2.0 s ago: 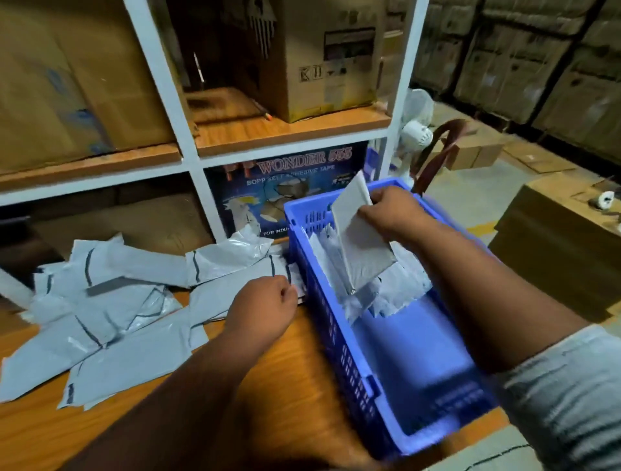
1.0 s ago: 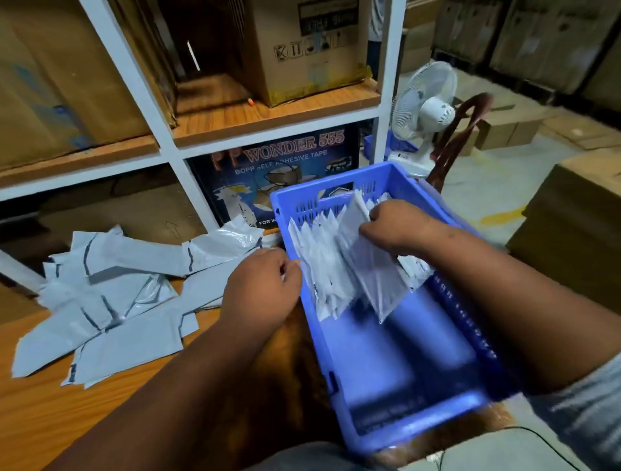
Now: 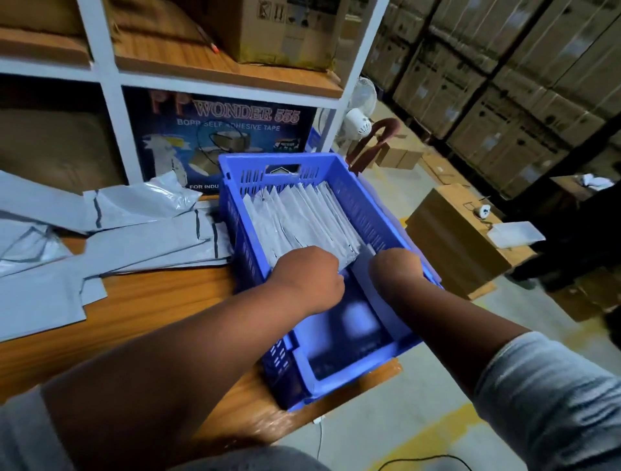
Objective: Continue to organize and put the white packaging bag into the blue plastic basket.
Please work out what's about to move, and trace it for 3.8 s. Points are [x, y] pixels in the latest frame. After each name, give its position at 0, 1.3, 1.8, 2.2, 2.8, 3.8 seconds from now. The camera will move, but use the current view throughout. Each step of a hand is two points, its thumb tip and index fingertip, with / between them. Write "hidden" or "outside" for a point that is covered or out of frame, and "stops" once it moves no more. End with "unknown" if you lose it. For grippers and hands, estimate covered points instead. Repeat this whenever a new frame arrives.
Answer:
white packaging bag: [378, 296] hidden hidden hidden [358, 295] [358, 295]
white packaging bag: [39, 301] [39, 301] [25, 302] [32, 295] [105, 401] [73, 433]
left hand: [338, 270]/[324, 275] [6, 284]/[7, 295] outside outside outside [103, 391]/[83, 366]
right hand: [392, 269]/[385, 265] [77, 274]/[75, 262] [48, 328]/[23, 314] [13, 274]/[16, 282] [153, 350]/[168, 381] [116, 379]/[137, 336]

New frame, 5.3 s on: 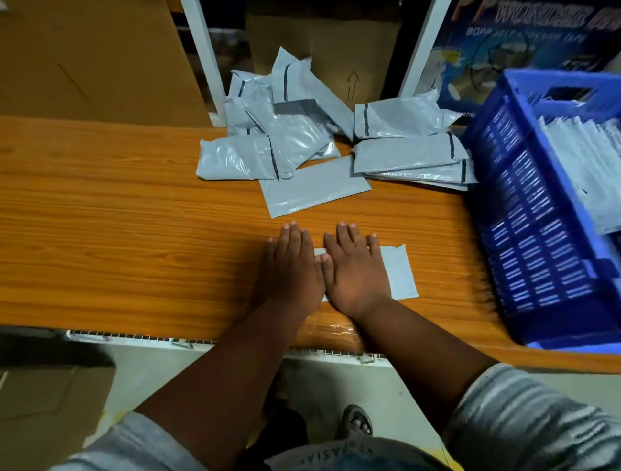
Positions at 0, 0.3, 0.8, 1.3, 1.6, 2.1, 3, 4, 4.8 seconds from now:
white packaging bag: [349, 275] [352, 264] [356, 264] [351, 262] [352, 264] [346, 256] [340, 257] [453, 137] outside
left hand: [319, 255]/[304, 231] [316, 282]/[312, 248] [327, 295]/[317, 255] [356, 300]/[346, 252] [381, 298]/[375, 250] [347, 280]/[342, 244] [318, 288]/[304, 237] [423, 140]/[457, 50] outside
right hand: [327, 254]/[330, 235] [327, 245]/[332, 224] [333, 283]/[328, 252] [365, 287]/[360, 251] [386, 285]/[391, 244] [357, 280]/[354, 244] [369, 282]/[380, 235] [470, 102]/[480, 110] outside

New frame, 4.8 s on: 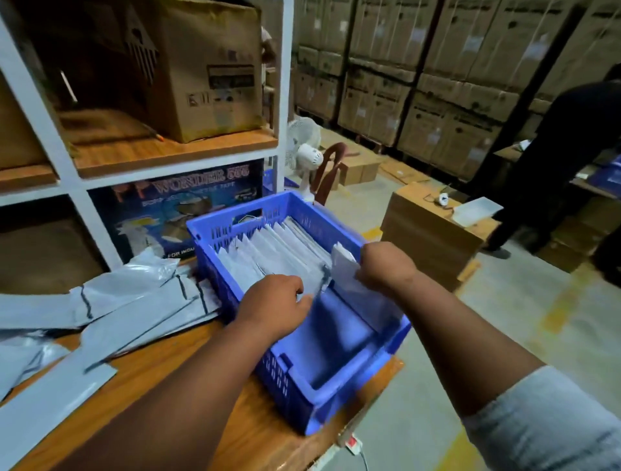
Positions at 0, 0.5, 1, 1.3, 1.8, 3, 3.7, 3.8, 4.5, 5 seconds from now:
white packaging bag: [361, 288] [355, 302] [351, 272] stops
white packaging bag: [47, 403] [47, 403] [47, 403] [47, 403] [12, 424] outside outside outside outside outside
left hand: [308, 292]/[299, 294] [305, 292]/[292, 303] [300, 294]/[288, 303] [216, 292]/[214, 296] outside outside outside outside [157, 465]/[140, 433] outside/[114, 459]
right hand: [361, 270]/[365, 269] [361, 287]/[357, 284] [333, 276]/[333, 276] [222, 281]/[221, 282] [49, 436]/[33, 407] [71, 444]/[84, 439] outside outside/[169, 450] [163, 458]/[164, 415] outside/[132, 443]

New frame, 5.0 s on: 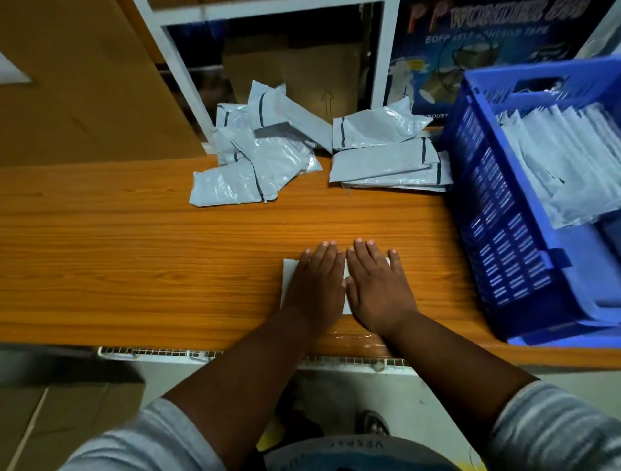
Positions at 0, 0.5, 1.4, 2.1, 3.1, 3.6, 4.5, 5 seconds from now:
white packaging bag: [340, 286] [339, 285] [345, 259] [338, 258] [341, 257] [335, 257] [364, 266] [360, 248]
left hand: [344, 281]/[339, 254] [328, 271]/[327, 247] [321, 290]/[313, 251] [362, 280]/[351, 241] [335, 274]/[336, 242] [325, 275]/[320, 240] [367, 198]/[360, 207] [352, 246]/[345, 241]
right hand: [349, 278]/[353, 251] [331, 275]/[333, 248] [327, 281]/[326, 246] [362, 270]/[352, 237] [334, 267]/[327, 234] [337, 269]/[335, 231] [423, 206]/[429, 193] [357, 249]/[372, 241]

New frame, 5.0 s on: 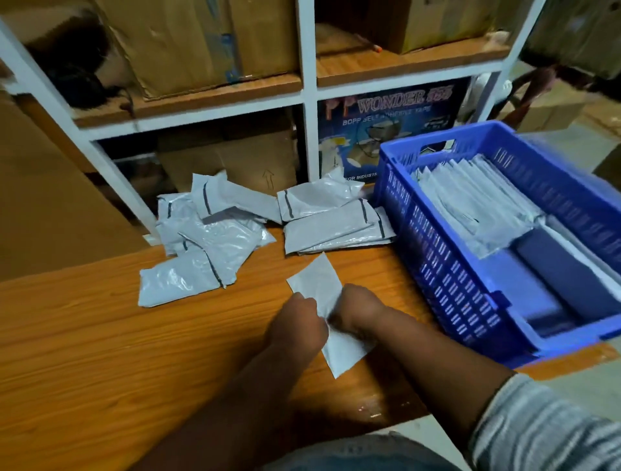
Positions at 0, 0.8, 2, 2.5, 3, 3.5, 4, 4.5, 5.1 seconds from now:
white packaging bag: [330, 313] [598, 229] hidden hidden hidden hidden hidden hidden hidden
white packaging bag: [180, 277] [180, 277] [180, 277] [180, 277] [191, 275] [240, 303] [307, 345] [298, 342] [309, 345]
left hand: [322, 315]/[314, 310] [531, 232]/[512, 244] [452, 216]/[440, 225] [243, 268]/[220, 283] [144, 297]/[139, 302] [196, 323]/[197, 303] [262, 399]/[267, 361] [292, 370]/[278, 334] [273, 350]/[257, 323]
right hand: [328, 318]/[340, 304] [610, 218]/outside [484, 200]/[483, 209] [247, 271]/[260, 268] [194, 275]/[198, 247] [247, 315]/[233, 292] [350, 370]/[325, 340] [295, 353]/[290, 323] [276, 347]/[277, 320]

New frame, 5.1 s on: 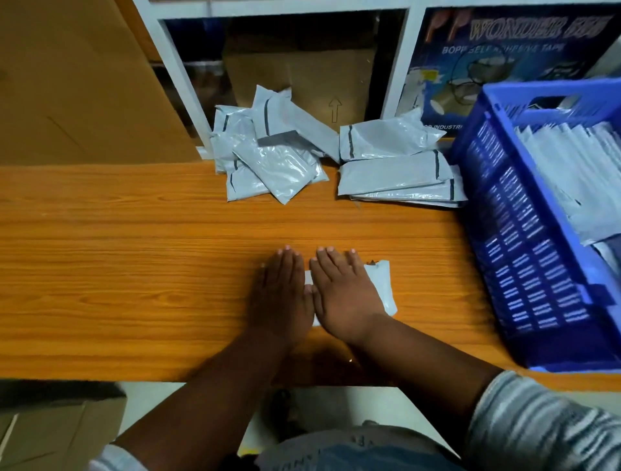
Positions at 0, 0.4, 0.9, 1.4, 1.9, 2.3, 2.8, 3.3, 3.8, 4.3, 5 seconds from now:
white packaging bag: [340, 292] [337, 292] [333, 290] [336, 295] [339, 289] [338, 286] [328, 273] [337, 269] [339, 266] [329, 258] [413, 232]
left hand: [308, 288]/[295, 258] [314, 282]/[302, 253] [328, 289]/[319, 259] [356, 295]/[347, 261] [352, 320]/[340, 275] [349, 327]/[337, 274] [321, 312]/[304, 273] [308, 298]/[300, 268] [312, 284]/[304, 249] [296, 278]/[289, 243] [346, 222]/[336, 233]
right hand: [313, 285]/[316, 260] [325, 276]/[319, 252] [338, 283]/[340, 254] [366, 286]/[370, 255] [358, 319]/[356, 274] [350, 301]/[347, 267] [345, 296]/[339, 255] [316, 282]/[308, 264] [362, 255]/[368, 230] [354, 267]/[365, 235] [406, 221]/[422, 217]

